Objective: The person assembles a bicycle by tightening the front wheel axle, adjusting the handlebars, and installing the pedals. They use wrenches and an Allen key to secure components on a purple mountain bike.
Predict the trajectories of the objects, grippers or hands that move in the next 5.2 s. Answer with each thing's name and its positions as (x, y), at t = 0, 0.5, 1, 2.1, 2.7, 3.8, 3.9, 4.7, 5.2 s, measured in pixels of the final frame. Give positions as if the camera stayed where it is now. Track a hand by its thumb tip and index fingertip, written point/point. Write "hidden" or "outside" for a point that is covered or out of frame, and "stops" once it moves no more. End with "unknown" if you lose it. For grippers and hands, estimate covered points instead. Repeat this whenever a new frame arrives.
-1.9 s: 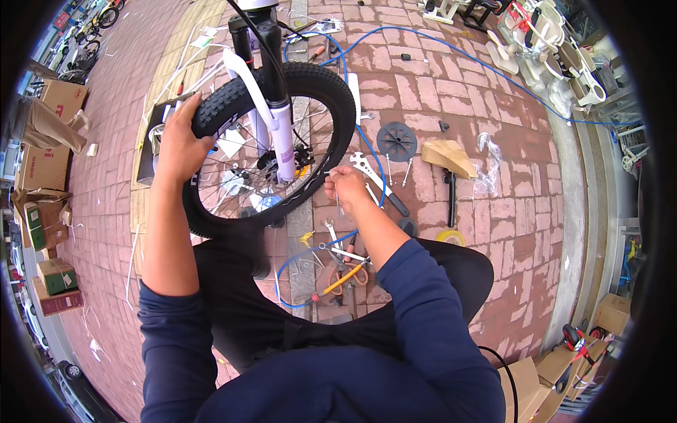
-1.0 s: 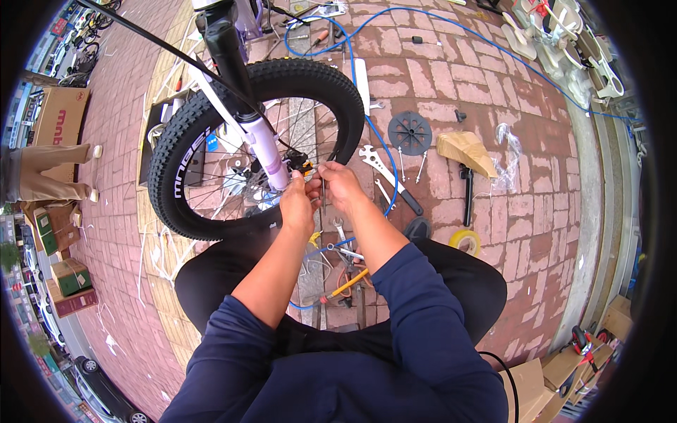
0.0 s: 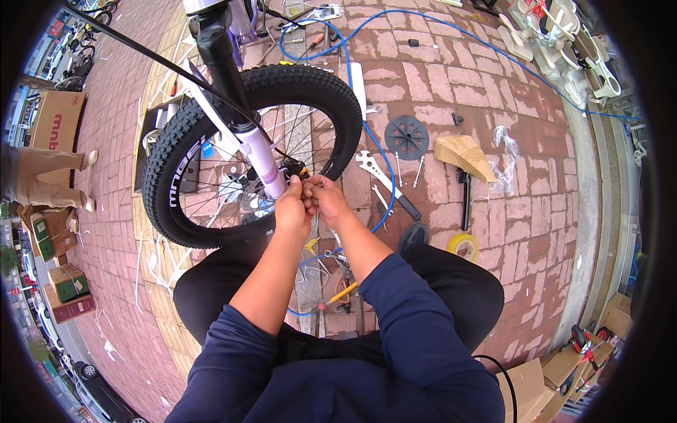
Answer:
silver Allen key: (315, 206) (315, 206) (316, 208) (317, 201) (311, 186) (313, 189) (316, 199) (329, 198) (328, 202)

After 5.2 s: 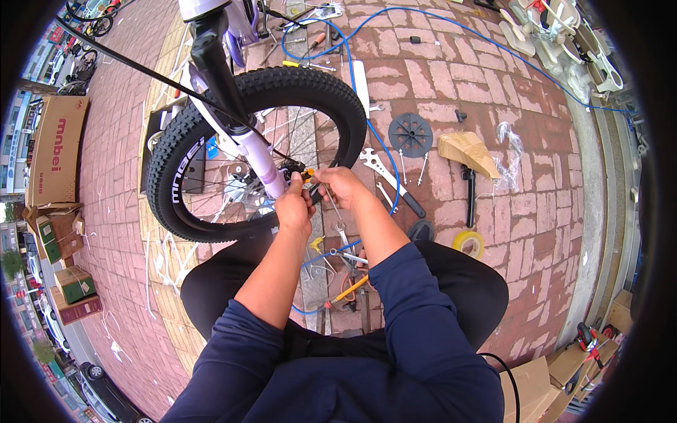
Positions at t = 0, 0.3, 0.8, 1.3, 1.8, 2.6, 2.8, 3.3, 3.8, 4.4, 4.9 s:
purple mountain bike: (236, 115) (235, 116) (236, 115) (236, 115) (236, 115) (235, 116) (238, 115) (251, 111) (258, 111) (250, 113) (248, 114)
silver Allen key: (332, 201) (330, 201) (321, 198) (332, 202) (327, 199) (321, 199) (314, 183) (314, 180) (323, 173) (319, 198) (317, 200)
right hand: (315, 172)/(311, 180) (317, 173)/(313, 181) (316, 171)/(309, 177) (315, 170)/(311, 178) (316, 171)/(312, 178) (313, 171)/(309, 180) (314, 176)/(314, 181) (329, 191)/(327, 186) (332, 173)/(333, 174) (319, 173)/(313, 172) (318, 170)/(312, 180)

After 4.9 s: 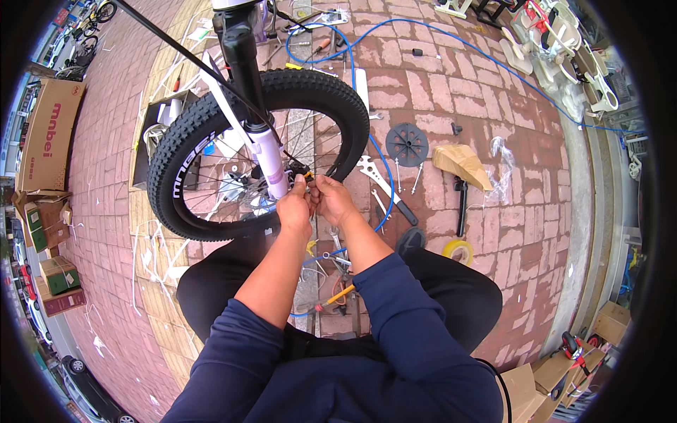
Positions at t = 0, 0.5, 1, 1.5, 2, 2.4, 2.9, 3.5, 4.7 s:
purple mountain bike: (254, 112) (259, 111) (267, 112) (258, 113) (259, 85) (302, 86) (314, 79) (303, 62) (310, 79)
silver Allen key: (315, 203) (312, 200) (327, 198) (341, 196) (422, 174) (383, 189) hidden hidden hidden
left hand: (300, 174)/(305, 190) (301, 175)/(304, 184) (300, 173)/(304, 185) (200, 168)/(191, 160) (187, 172)/(157, 156) (347, 250)/(294, 227) (291, 152)/(287, 139) (279, 128)/(284, 123) (284, 147)/(276, 130)
right hand: (318, 174)/(311, 183) (307, 195)/(321, 185) (323, 202)/(325, 182) (334, 205)/(345, 199) (406, 181)/(407, 173) (380, 183)/(371, 190) (349, 193)/(334, 170) (370, 304)/(348, 274) (371, 140)/(369, 114)

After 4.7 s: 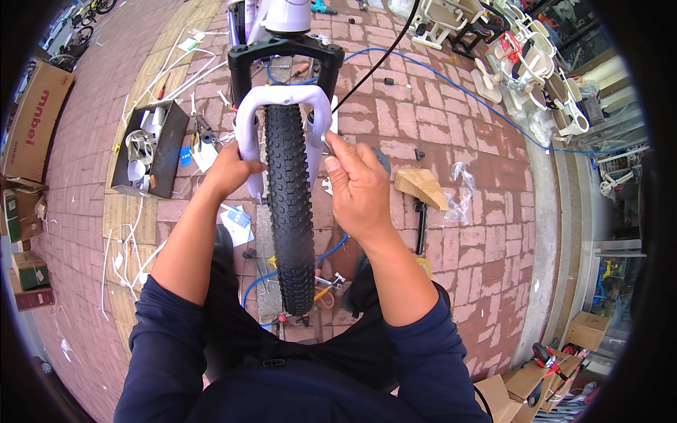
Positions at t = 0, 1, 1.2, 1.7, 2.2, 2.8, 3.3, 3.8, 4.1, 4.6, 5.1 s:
silver Allen key: hidden hidden (258, 178) (259, 178) (259, 179) (255, 176) (257, 179) (255, 180) (195, 142) (161, 126) hidden
left hand: (257, 163)/(251, 148) (237, 167)/(239, 175) (254, 172)/(256, 180) (254, 173)/(257, 178) (257, 175)/(261, 181) (253, 168)/(259, 179) (257, 175)/(260, 175) (248, 182)/(253, 177) (203, 146)/(203, 155) (140, 123)/(146, 113) (260, 165)/(255, 156)
right hand: (330, 161)/(330, 139) (299, 163)/(321, 130) (301, 164)/(322, 131) (304, 174)/(325, 140) (308, 179)/(325, 144) (308, 177)/(324, 143) (307, 177)/(325, 144) (307, 176)/(323, 143) (294, 190)/(307, 168) (260, 254)/(292, 206) (302, 209)/(276, 200)

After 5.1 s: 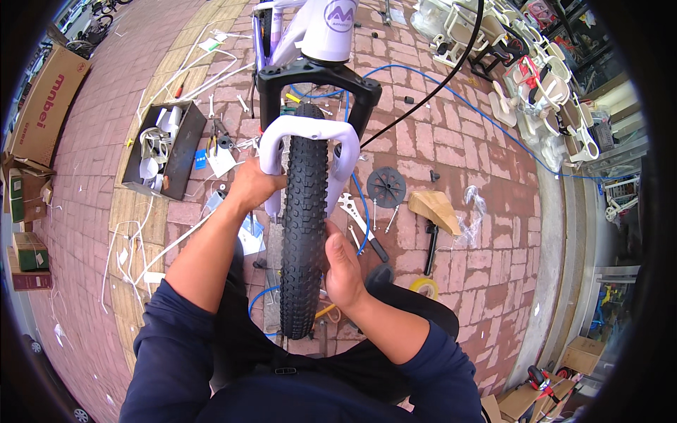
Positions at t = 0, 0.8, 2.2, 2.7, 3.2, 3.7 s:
purple mountain bike: (309, 125) (306, 112) (317, 96) (285, 118) (324, 110) (308, 110)
left hand: (283, 181)/(278, 171) (284, 170)/(280, 160) (293, 190)/(289, 182) (299, 198)/(294, 187) (295, 196)/(292, 184) (259, 192)/(255, 177)
right hand: (331, 236)/(302, 222) (342, 303)/(340, 281) (410, 171)/(438, 136) unknown

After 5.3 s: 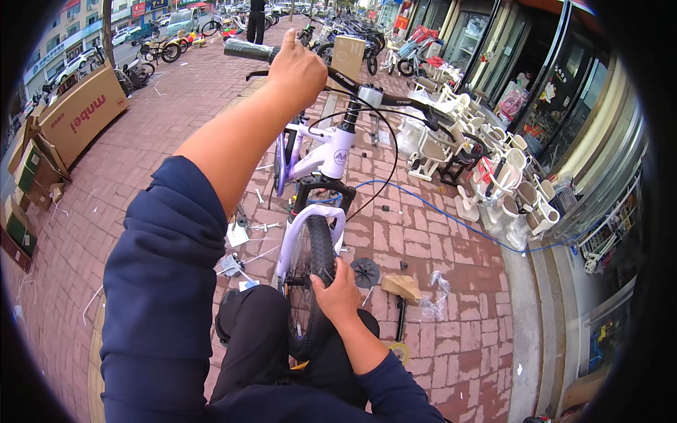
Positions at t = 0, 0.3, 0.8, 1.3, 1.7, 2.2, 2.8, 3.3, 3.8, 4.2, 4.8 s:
purple mountain bike: (320, 188) (322, 189) (323, 189) (317, 206) (320, 201) (314, 199) (311, 194) stops
silver Allen key: hidden hidden hidden hidden hidden (363, 205) (342, 58) (331, 62) (301, 57) stops
left hand: (302, 76)/(302, 64) (301, 85)/(302, 84) (300, 80)/(301, 80) (293, 85)/(290, 78) (285, 48)/(255, 39) (281, 68)/(255, 55) (283, 74)/(250, 52) stops
right hand: (315, 277)/(335, 261) (310, 280)/(334, 263) (310, 282)/(332, 268) (300, 323)/(328, 309) (307, 325)/(334, 310) (354, 211)/(351, 209) (345, 68)/(342, 59) (332, 61)/(336, 58) (303, 56)/(308, 53) (305, 57)/(306, 53) (307, 62)/(307, 59)

